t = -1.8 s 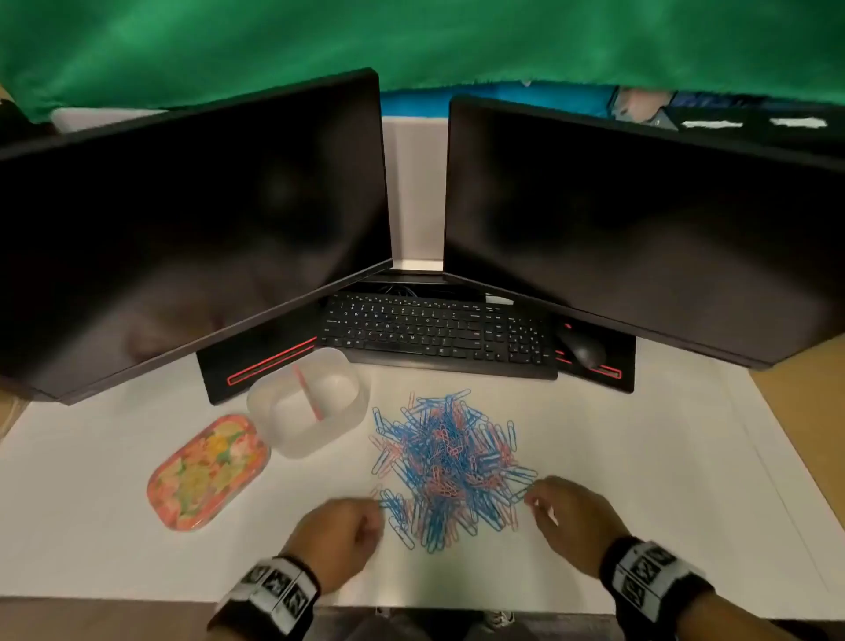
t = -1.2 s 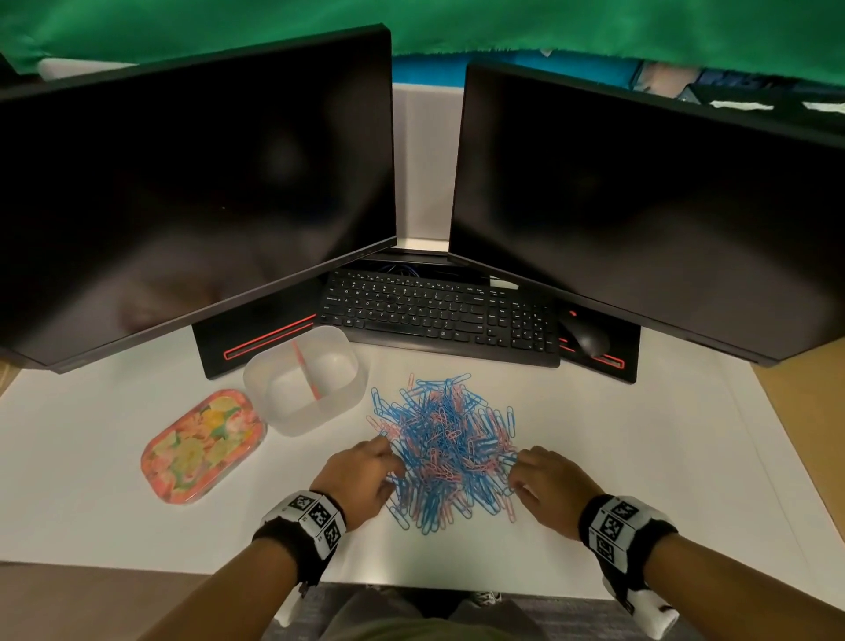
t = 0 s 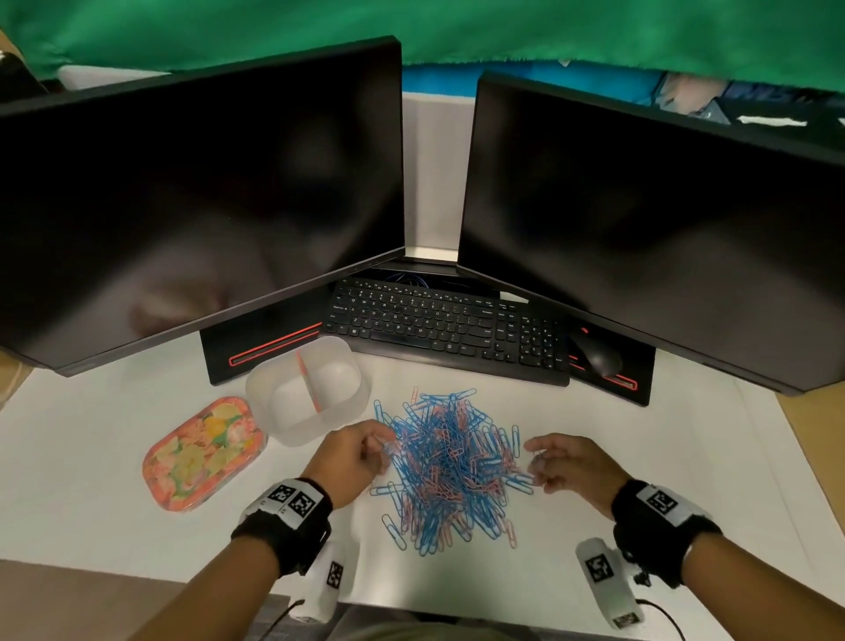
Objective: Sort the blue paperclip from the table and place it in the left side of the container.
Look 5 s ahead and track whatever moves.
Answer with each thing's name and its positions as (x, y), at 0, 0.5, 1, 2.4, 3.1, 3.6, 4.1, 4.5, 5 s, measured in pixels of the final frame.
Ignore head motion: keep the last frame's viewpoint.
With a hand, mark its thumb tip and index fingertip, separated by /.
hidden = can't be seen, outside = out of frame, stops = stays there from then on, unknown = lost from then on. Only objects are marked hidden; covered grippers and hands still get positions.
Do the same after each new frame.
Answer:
first bunch of blue paperclips: (384, 449) (376, 485) (396, 514) (275, 399) (282, 410) stops
second bunch of blue paperclips: (533, 465) (523, 478) (516, 477) (308, 385) (298, 399) stops
left hand: (375, 457)/(397, 445) (387, 494)/(383, 497) (401, 517)/(401, 517) (258, 360)/(271, 375) (357, 470)/(361, 480) (377, 472)/(379, 469) (365, 470)/(369, 466) (374, 469)/(370, 470) (379, 467)/(403, 452)
right hand: (539, 465)/(526, 453) (531, 490)/(525, 477) (529, 478)/(519, 474) (298, 383)/(284, 378) (478, 434)/(463, 443) (486, 530)/(486, 520) (520, 503)/(508, 502) (526, 502)/(506, 487) (537, 477)/(529, 492)

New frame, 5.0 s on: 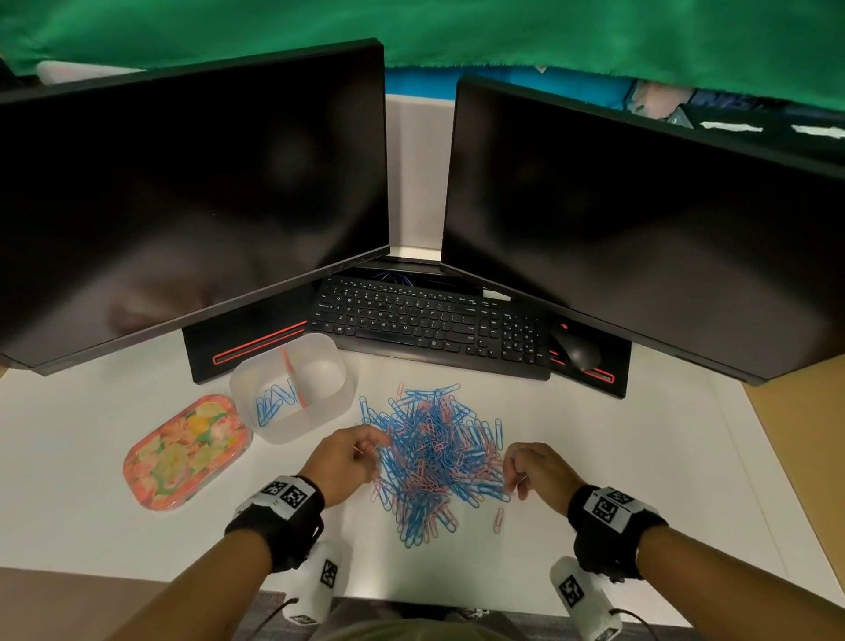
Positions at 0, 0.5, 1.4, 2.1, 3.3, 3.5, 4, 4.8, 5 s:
third bunch of blue paperclips: hidden (381, 476) (358, 452) (362, 442) hidden hidden (339, 450) (301, 424) (291, 418)
fourth bunch of blue paperclips: hidden (489, 484) hidden (491, 458) (422, 417) (421, 415) (401, 410) (370, 403) (362, 401)
left hand: (365, 461)/(388, 446) (387, 486)/(384, 476) (372, 457)/(376, 462) (354, 426)/(371, 435) (411, 404)/(422, 412) (405, 409)/(415, 423) (347, 428)/(365, 423) (361, 477)/(354, 485) (307, 426)/(312, 404)
right hand: (519, 466)/(511, 481) (489, 488)/(488, 484) (487, 480)/(486, 488) (494, 450)/(481, 447) (426, 416)/(423, 428) (427, 405)/(425, 412) (453, 410)/(452, 415) (422, 421)/(427, 429) (336, 391)/(340, 396)

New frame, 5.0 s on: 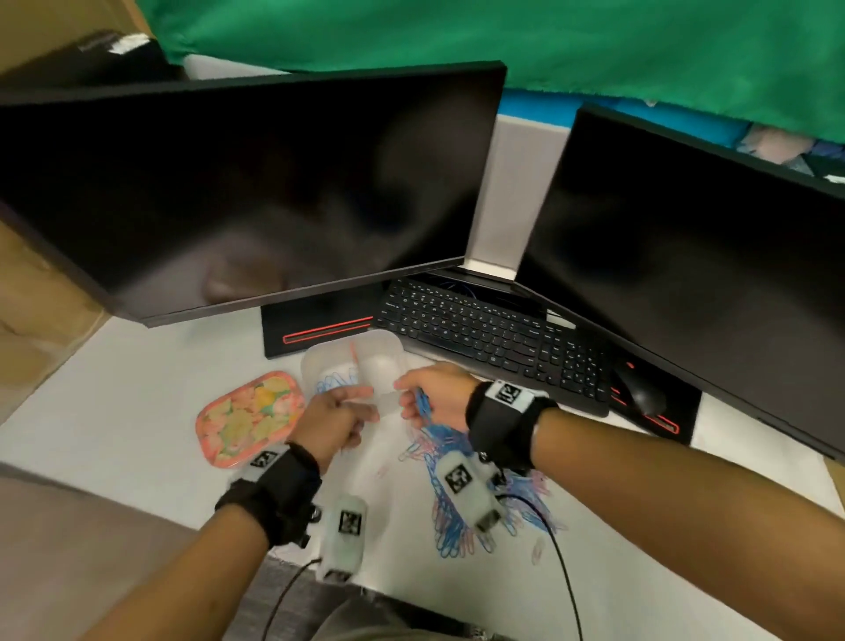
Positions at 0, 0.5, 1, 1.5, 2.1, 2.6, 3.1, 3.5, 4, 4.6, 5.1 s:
pile of blue and pink paperclips: (462, 502) (462, 502) (462, 502) (485, 466) (489, 467) (495, 459) stops
third bunch of blue paperclips: (351, 406) (332, 387) (332, 387) hidden hidden hidden hidden hidden hidden hidden hidden
fourth bunch of blue paperclips: (421, 403) (343, 380) (343, 380) hidden hidden hidden hidden hidden hidden hidden hidden
fifth bunch of blue paperclips: hidden hidden hidden hidden hidden hidden hidden hidden hidden (453, 452) (435, 431)
left hand: (367, 417)/(375, 397) (326, 347)/(340, 341) (414, 437)/(424, 446) (446, 517)/(481, 482) (448, 470)/(460, 469) (471, 511)/(472, 513) (446, 484)/(463, 483) (467, 495)/(467, 498) (466, 480)/(472, 481) (436, 448)/(462, 457) (443, 420)/(432, 435)
right hand: (400, 388)/(405, 394) (347, 339)/(347, 344) (504, 440)/(495, 449) (509, 540)/(497, 477) (534, 521)/(519, 509) (526, 527)/(527, 528) (531, 519)/(521, 520) (529, 520)/(512, 511) (524, 500)/(501, 496) (523, 509)/(513, 515) (485, 531)/(490, 522)

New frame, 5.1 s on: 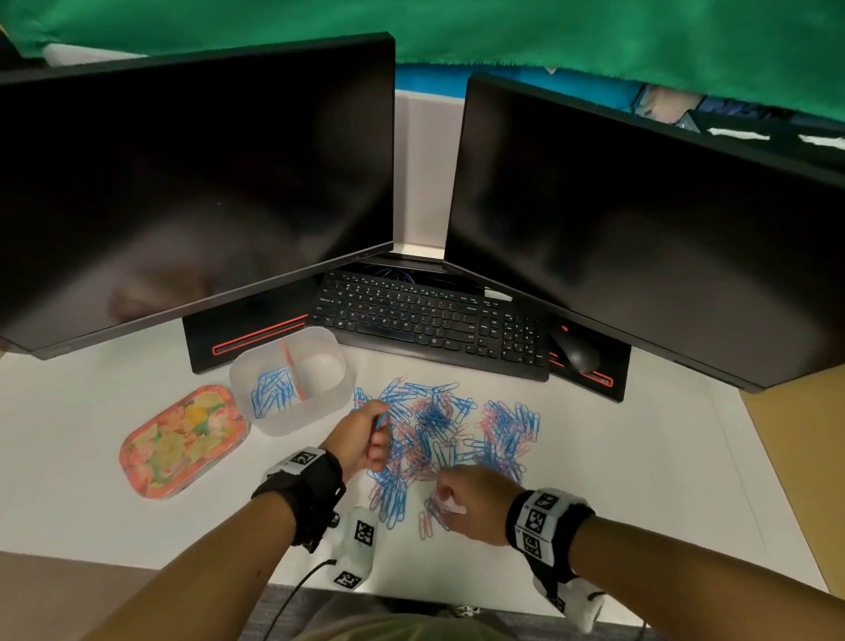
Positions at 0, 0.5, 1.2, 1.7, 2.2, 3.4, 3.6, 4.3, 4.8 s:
fifth bunch of blue paperclips: (380, 422) hidden hidden hidden (392, 448) (272, 391) (272, 391) (272, 391) hidden
left hand: (386, 409)/(375, 426) (381, 425)/(384, 429) (414, 487)/(395, 483) (392, 482)/(394, 488) (382, 450)/(399, 442) (254, 348)/(266, 345) (296, 362)/(313, 366) (366, 477)/(372, 475) (355, 468)/(368, 466)
right hand: (439, 511)/(444, 501) (456, 469)/(455, 474) (453, 483)/(431, 473) (447, 479)/(438, 479) (460, 488)/(434, 480) (267, 348)/(264, 347) (328, 354)/(317, 354) (426, 505)/(415, 504) (414, 487)/(410, 491)

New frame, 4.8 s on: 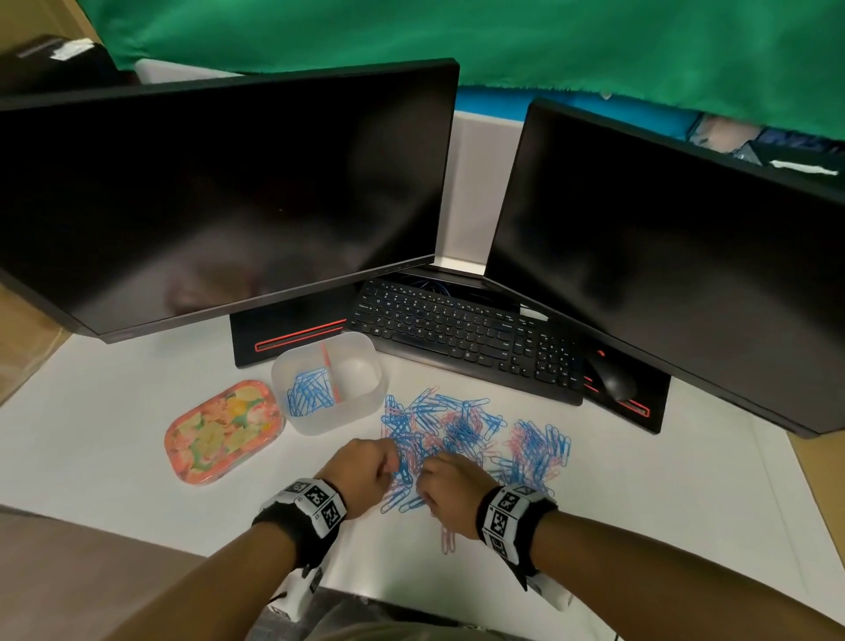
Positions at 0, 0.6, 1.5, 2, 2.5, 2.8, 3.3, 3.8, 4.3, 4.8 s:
sixth bunch of blue paperclips: hidden (415, 457) hidden hidden (421, 478) (344, 391) (310, 391) (310, 391) hidden hidden
left hand: (383, 474)/(396, 474) (399, 452)/(412, 445) (383, 436)/(384, 443) (393, 494)/(391, 493) (383, 476)/(382, 476) (309, 405)/(325, 393) (303, 372)/(305, 363) (399, 442)/(398, 448) (383, 458)/(384, 461) (372, 447)/(379, 450)
right hand: (439, 500)/(436, 503) (422, 465)/(419, 467) (428, 492)/(414, 492) (439, 496)/(422, 490) (424, 461)/(412, 464) (355, 403)/(346, 388) (358, 375)/(341, 367) (438, 448)/(424, 456) (445, 461)/(431, 469) (410, 474)/(386, 467)

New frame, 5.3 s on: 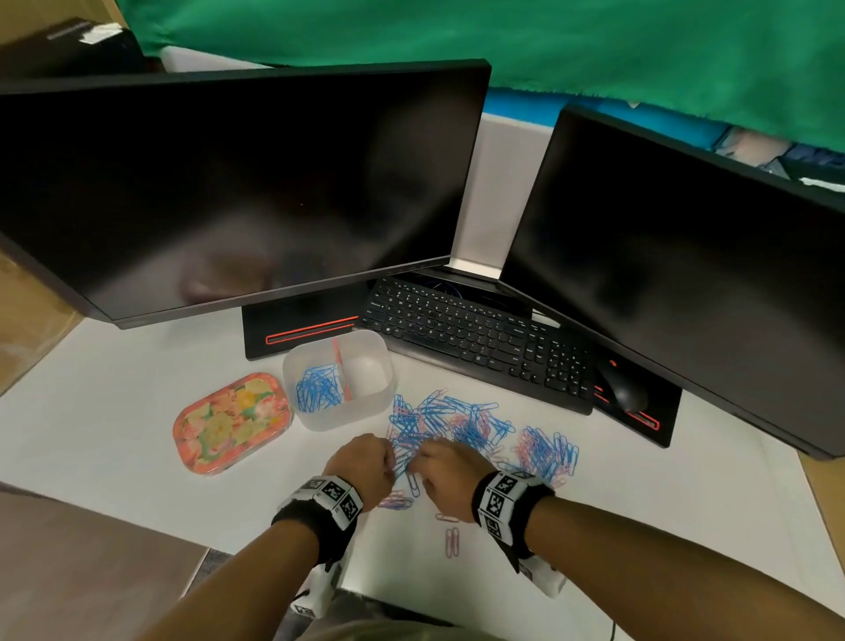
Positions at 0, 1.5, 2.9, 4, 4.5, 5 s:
left hand: (390, 467)/(389, 472) (359, 453)/(366, 451) (322, 386)/(337, 387) (447, 491)/(439, 490) (450, 494)/(440, 493) (458, 483)/(476, 460)
right hand: (431, 475)/(408, 468) (423, 485)/(412, 488) (363, 372)/(355, 363) (535, 512)/(534, 507) (556, 532)/(544, 510) (552, 527)/(536, 511)

